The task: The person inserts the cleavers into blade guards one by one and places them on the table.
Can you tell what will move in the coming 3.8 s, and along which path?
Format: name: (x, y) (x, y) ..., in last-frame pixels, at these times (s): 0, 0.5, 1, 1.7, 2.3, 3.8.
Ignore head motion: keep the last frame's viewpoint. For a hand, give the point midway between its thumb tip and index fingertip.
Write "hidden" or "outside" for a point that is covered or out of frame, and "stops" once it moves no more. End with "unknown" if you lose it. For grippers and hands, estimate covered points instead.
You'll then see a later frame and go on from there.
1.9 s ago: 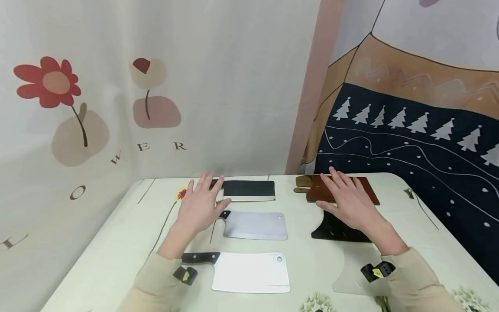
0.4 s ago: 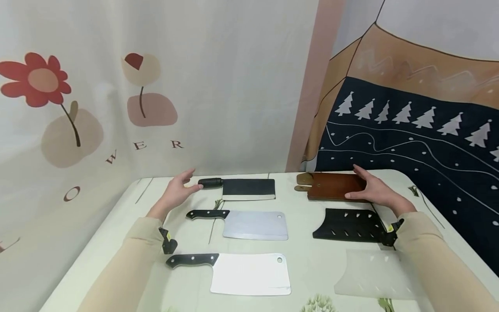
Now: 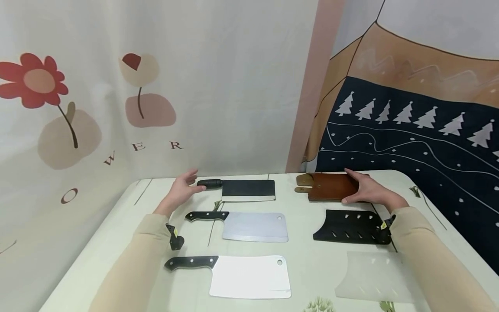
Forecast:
black-bladed cleaver: (239, 188) (239, 188) (239, 187) (240, 189) (244, 186) (261, 187)
brown leather blade sheath: (340, 187) (339, 187) (339, 189) (335, 190) (328, 189) (316, 188)
left hand: (193, 178) (197, 181) (203, 184) (203, 187) (207, 182) (226, 181)
right hand: (337, 185) (332, 189) (331, 190) (328, 191) (319, 189) (308, 188)

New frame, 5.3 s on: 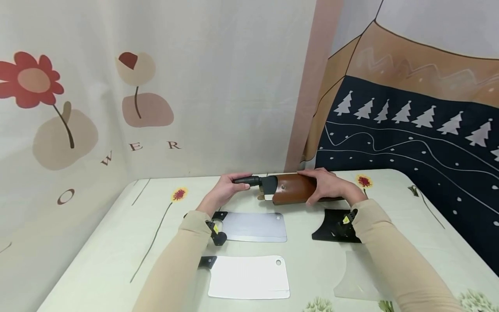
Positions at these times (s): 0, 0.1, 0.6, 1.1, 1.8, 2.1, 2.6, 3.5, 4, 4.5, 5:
brown leather blade sheath: (306, 188) (301, 188) (296, 189) stops
black slotted blade guard: (338, 226) (338, 226) (338, 226) (338, 226) (338, 226) (338, 226) (338, 226) (338, 226) (338, 226) (351, 231) (352, 231)
left hand: (244, 181) (245, 180) (244, 182) (247, 180) (244, 179) (241, 180) (230, 179) (190, 198) (188, 211) (191, 214) (190, 216)
right hand: (295, 188) (293, 187) (288, 189) (286, 188) (282, 188) (282, 188) (286, 186) (329, 204) (344, 225) stops

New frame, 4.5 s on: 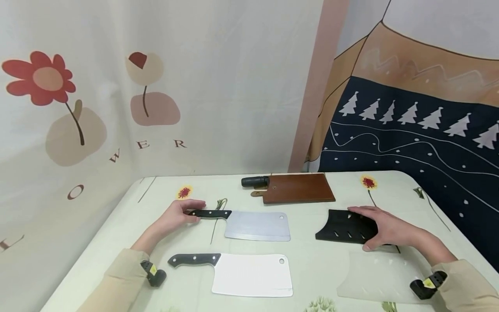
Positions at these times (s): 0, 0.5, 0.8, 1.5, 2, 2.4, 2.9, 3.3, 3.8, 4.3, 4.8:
silver cleaver with black handle: (246, 224) (246, 224) (244, 225) (246, 226) (246, 218) (251, 203) (253, 203) (253, 203) (253, 202) (253, 201) (255, 209)
black slotted blade guard: (355, 227) (355, 227) (355, 227) (346, 220) (339, 220) (329, 222) (323, 222) (321, 220) (320, 219) (318, 215) (324, 216)
left hand: (195, 212) (195, 214) (191, 215) (198, 220) (197, 214) (200, 206) (203, 205) (204, 205) (204, 205) (204, 206) (206, 210)
right hand: (348, 229) (347, 229) (347, 228) (339, 221) (333, 221) (324, 223) (318, 223) (318, 222) (316, 220) (316, 215) (320, 217)

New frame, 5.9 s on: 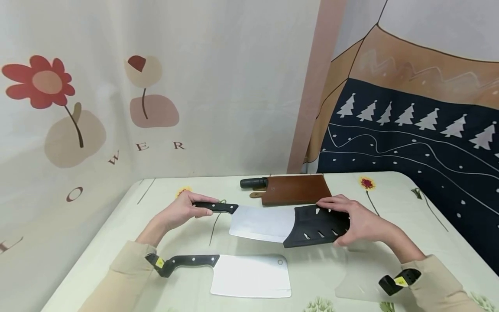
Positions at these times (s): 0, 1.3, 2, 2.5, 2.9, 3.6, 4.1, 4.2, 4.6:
silver cleaver with black handle: (252, 221) (256, 222) (260, 215) (260, 218) (260, 205) (259, 217) (265, 212) (265, 214) (264, 220)
black slotted blade guard: (321, 225) (318, 224) (318, 219) (319, 221) (320, 209) (317, 222) (316, 214) (316, 216) (314, 223)
left hand: (207, 210) (210, 215) (214, 207) (213, 210) (214, 200) (214, 208) (220, 206) (220, 208) (219, 213)
right hand: (318, 224) (313, 225) (315, 220) (316, 221) (317, 210) (314, 221) (313, 215) (313, 216) (310, 224)

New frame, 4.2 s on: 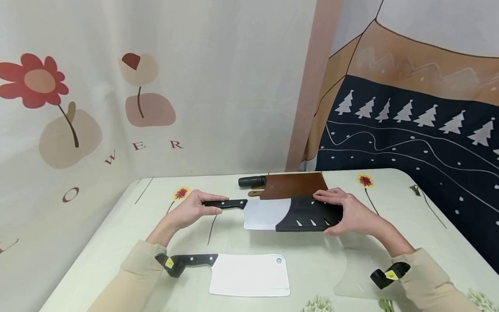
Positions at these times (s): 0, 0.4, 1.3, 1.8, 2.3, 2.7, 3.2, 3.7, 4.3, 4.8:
black slotted blade guard: (314, 214) (313, 221) (309, 217) (306, 221) (305, 217) (305, 216) (306, 216) (305, 216) (301, 214) (299, 213)
left hand: (218, 207) (217, 212) (220, 212) (225, 211) (228, 210) (227, 208) (230, 207) stops
right hand: (312, 215) (309, 223) (306, 220) (303, 221) (304, 218) (301, 217) (302, 216) (302, 216) (298, 215) (298, 214)

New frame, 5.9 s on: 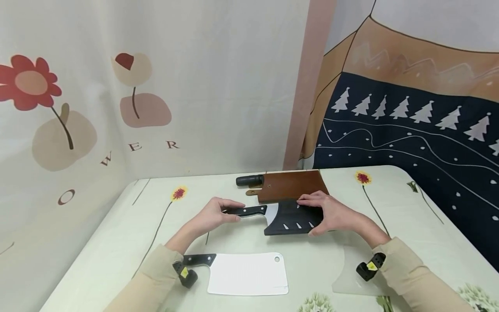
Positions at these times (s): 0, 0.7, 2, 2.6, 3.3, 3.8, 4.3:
translucent white blade guard: (351, 271) (351, 271) (351, 271) (351, 271) (380, 289) (379, 285) (373, 281)
left hand: (236, 214) (231, 215) (188, 233) (179, 251) (182, 260) (182, 261) (186, 266)
right hand: (297, 219) (301, 219) (337, 234) (363, 261) (376, 273) (375, 271) (370, 265)

